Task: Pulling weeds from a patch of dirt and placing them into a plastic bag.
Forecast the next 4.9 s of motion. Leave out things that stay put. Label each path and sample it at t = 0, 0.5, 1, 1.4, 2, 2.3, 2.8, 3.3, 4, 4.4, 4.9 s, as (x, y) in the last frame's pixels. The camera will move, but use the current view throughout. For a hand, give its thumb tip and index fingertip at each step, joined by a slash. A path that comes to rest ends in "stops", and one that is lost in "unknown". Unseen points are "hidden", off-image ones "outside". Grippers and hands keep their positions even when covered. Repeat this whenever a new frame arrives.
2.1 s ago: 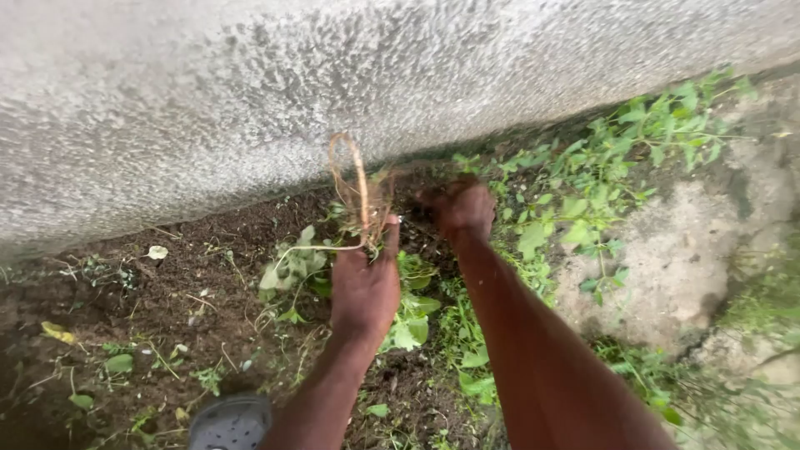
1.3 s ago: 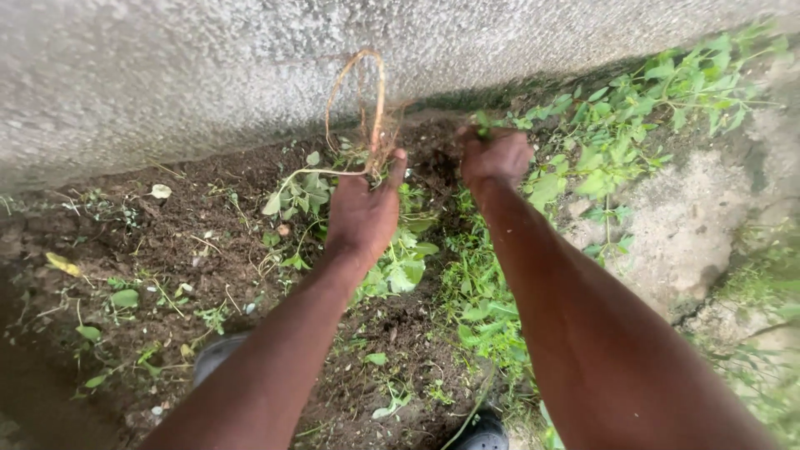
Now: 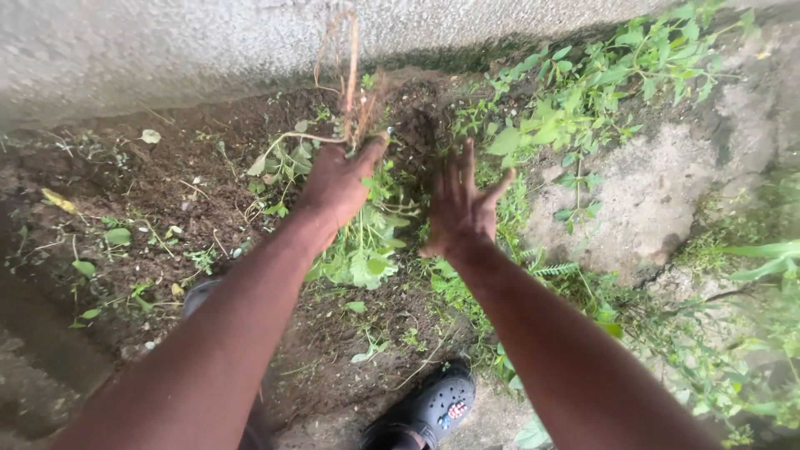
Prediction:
bunch of uprooted weeds with long root: (358, 175) (398, 185) (408, 196) (412, 202) (418, 216) (424, 221) (432, 237) (421, 247) (401, 244) (408, 251) (358, 272)
feathery-leaved weed: (460, 285) (460, 285) (460, 285) (454, 235) (453, 238) (461, 242) (470, 263) (462, 326) (515, 339) (486, 298) hidden
left hand: (379, 146)/(367, 184) (430, 161)/(415, 195) (442, 180)/(425, 207) (442, 192)/(423, 220) (442, 206)/(427, 230) (450, 211)/(434, 238) (453, 229)/(431, 255) (447, 233)/(424, 259) (435, 228)/(411, 253) (483, 223)/(446, 240) (399, 249)/(376, 275)
right hand: (421, 246)/(439, 158) (448, 249)/(473, 174) (484, 242)/(490, 194) (453, 260)/(458, 255) (448, 270)/(454, 271) (447, 264)/(454, 270) (454, 273)/(449, 283) (438, 304)/(434, 275) (514, 237)/(479, 239) (437, 253)/(412, 250) (443, 283)/(442, 268)

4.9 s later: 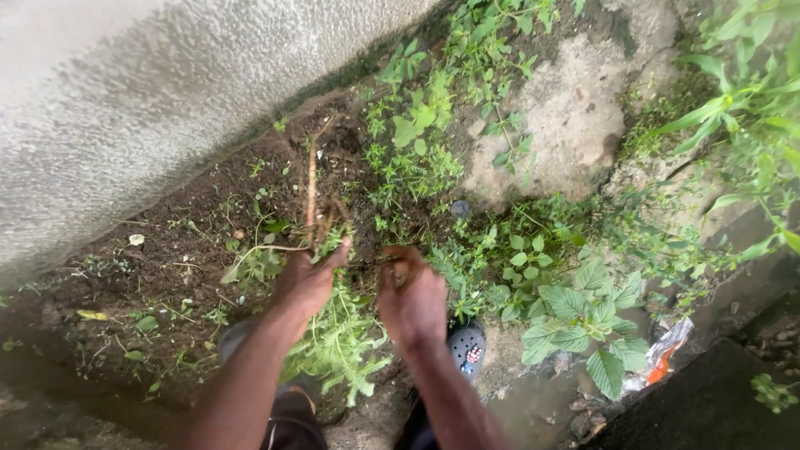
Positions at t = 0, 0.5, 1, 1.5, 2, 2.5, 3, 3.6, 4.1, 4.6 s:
bunch of uprooted weeds with long root: (322, 278) (382, 262) (371, 275) (351, 293) (330, 289) (346, 278) (344, 280) (346, 281) (336, 263) (343, 214)
left hand: (345, 248)/(340, 274) (403, 239)/(380, 272) (392, 251)/(367, 280) (372, 267)/(352, 293) (358, 264)/(314, 272) (362, 248)/(353, 277) (361, 253)/(348, 284) (365, 244)/(326, 261) (359, 228)/(331, 248) (369, 186)/(352, 208)
right hand: (383, 263)/(383, 250) (423, 249)/(446, 234) (423, 250)/(427, 267) (386, 280)/(368, 291) (346, 290)/(351, 278) (379, 239)/(410, 266) (405, 246)/(406, 255) (414, 240)/(403, 248) (394, 244)/(387, 239) (396, 218)/(395, 226)

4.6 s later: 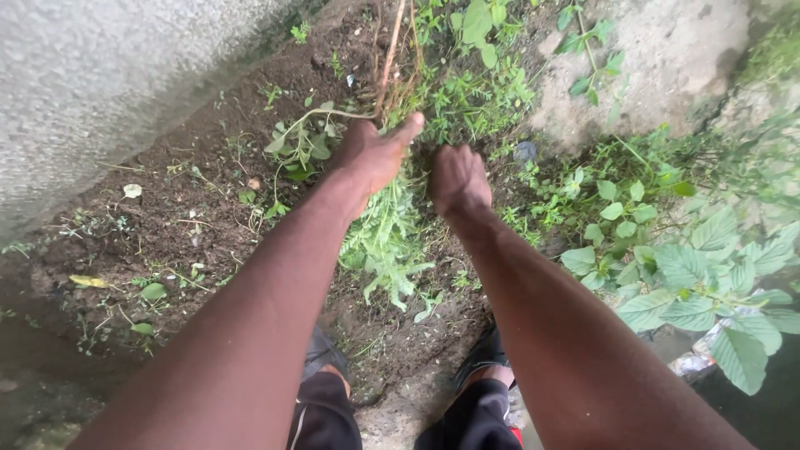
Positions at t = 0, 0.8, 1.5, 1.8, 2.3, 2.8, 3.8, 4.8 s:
bunch of uprooted weeds with long root: (382, 160) (362, 193) (371, 212) (371, 203) (392, 191) (378, 169) (387, 196) (423, 217)
left hand: (418, 118)/(392, 153) (402, 162)/(341, 165) (405, 178)/(370, 200) (404, 162)/(349, 184) (437, 166)/(413, 168) (417, 137)/(379, 154) (428, 151)/(368, 170) (466, 199)/(430, 223)
right hand: (443, 171)/(441, 180) (440, 225)/(421, 184) (448, 180)/(438, 190) (461, 134)/(451, 126) (442, 148)/(428, 126) (441, 199)/(444, 184) (423, 176)/(414, 177) (458, 270)/(479, 284)

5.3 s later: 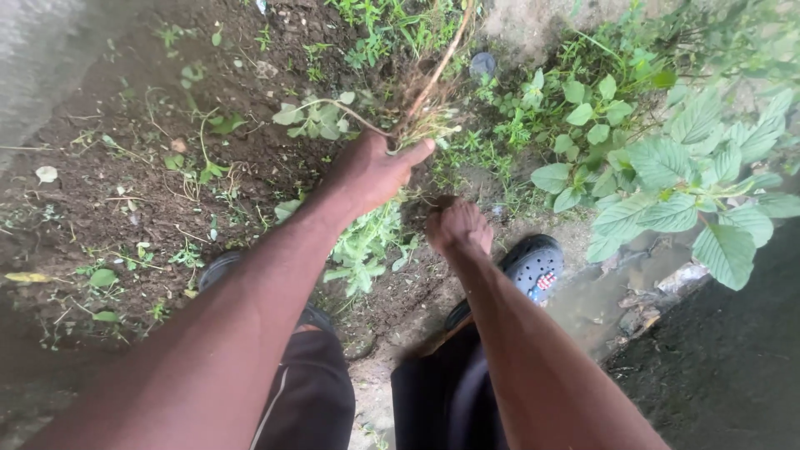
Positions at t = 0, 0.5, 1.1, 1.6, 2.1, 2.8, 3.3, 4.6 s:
bunch of uprooted weeds with long root: (385, 169) (415, 171) (378, 141) (392, 152) (387, 167) (387, 173) (404, 171) (445, 162)
small narrow-leaved weed tuft: (468, 153) (468, 153) (468, 153) (468, 153) (472, 153) (576, 18) (450, 128) hidden
left hand: (428, 145)/(407, 166) (474, 118)/(446, 157) (422, 94)/(365, 116) (426, 113)/(403, 156) (423, 131)/(397, 175) (423, 128)/(394, 181) (429, 96)/(397, 136) (471, 147)/(457, 166)
right hand: (437, 210)/(437, 221) (456, 144)/(444, 154) (494, 164)/(486, 136) (456, 161)/(455, 134) (486, 147)/(465, 146) (539, 23)/(545, 14) (426, 134)/(430, 109) (482, 164)/(483, 141)

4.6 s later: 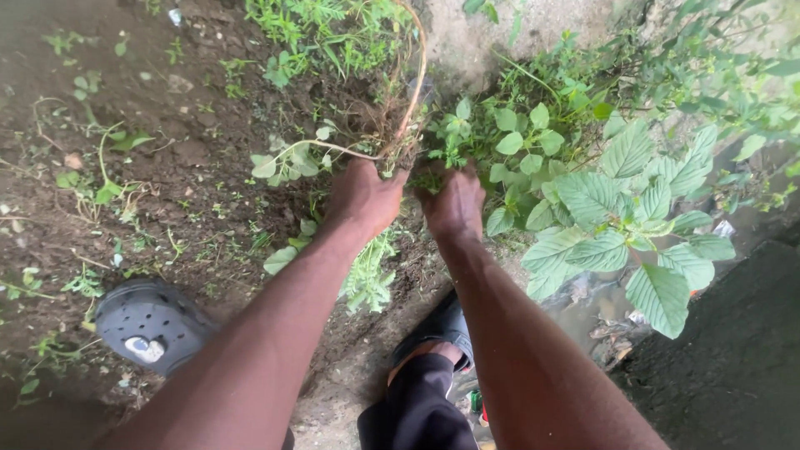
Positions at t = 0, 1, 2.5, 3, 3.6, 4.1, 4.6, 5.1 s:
bunch of uprooted weeds with long root: (375, 190) (369, 196) (283, 185) (230, 182) (243, 221) (244, 235) (268, 226) (278, 196)
left hand: (401, 176)/(389, 195) (397, 189)/(380, 207) (304, 126)/(275, 149) (271, 143)/(245, 175) (283, 196)/(249, 229) (275, 205)/(248, 238) (301, 202)/(271, 235) (307, 165)/(280, 198)
right hand: (422, 194)/(422, 169) (467, 190)/(466, 194) (344, 179)/(322, 179) (412, 224)/(405, 209) (352, 283)/(347, 235) (389, 233)/(386, 223) (371, 199)/(374, 195) (377, 145)/(383, 145)

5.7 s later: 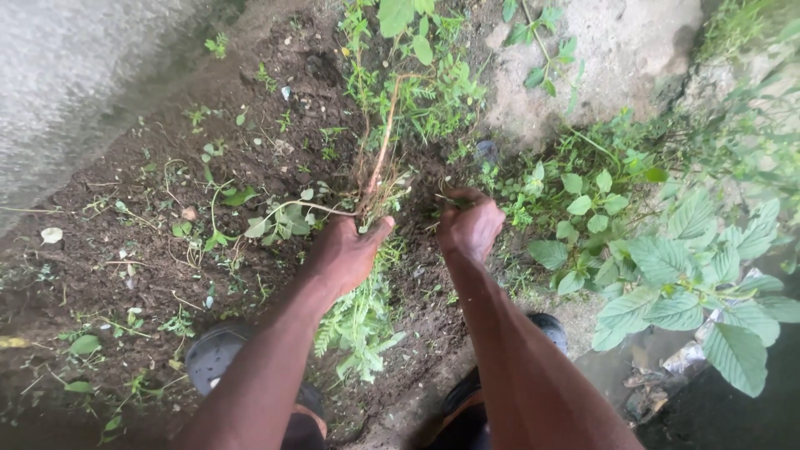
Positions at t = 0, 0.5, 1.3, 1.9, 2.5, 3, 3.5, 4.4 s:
bunch of uprooted weeds with long root: (362, 247) (366, 242) (369, 231) (367, 210) (361, 186) (338, 146) (320, 103) (271, 83)
left hand: (387, 224)/(360, 259) (394, 216)/(367, 247) (393, 208)/(367, 244) (397, 183)/(370, 223) (395, 128)/(396, 178) outside/(391, 62) outside/(332, 42) (302, 30)/(291, 93)
right hand: (452, 199)/(452, 190) (481, 150)/(485, 145) (465, 156)/(456, 147) (481, 107)/(488, 101) outside/(482, 3) (368, 64)/(363, 12) outside (368, 90)/(345, 56)

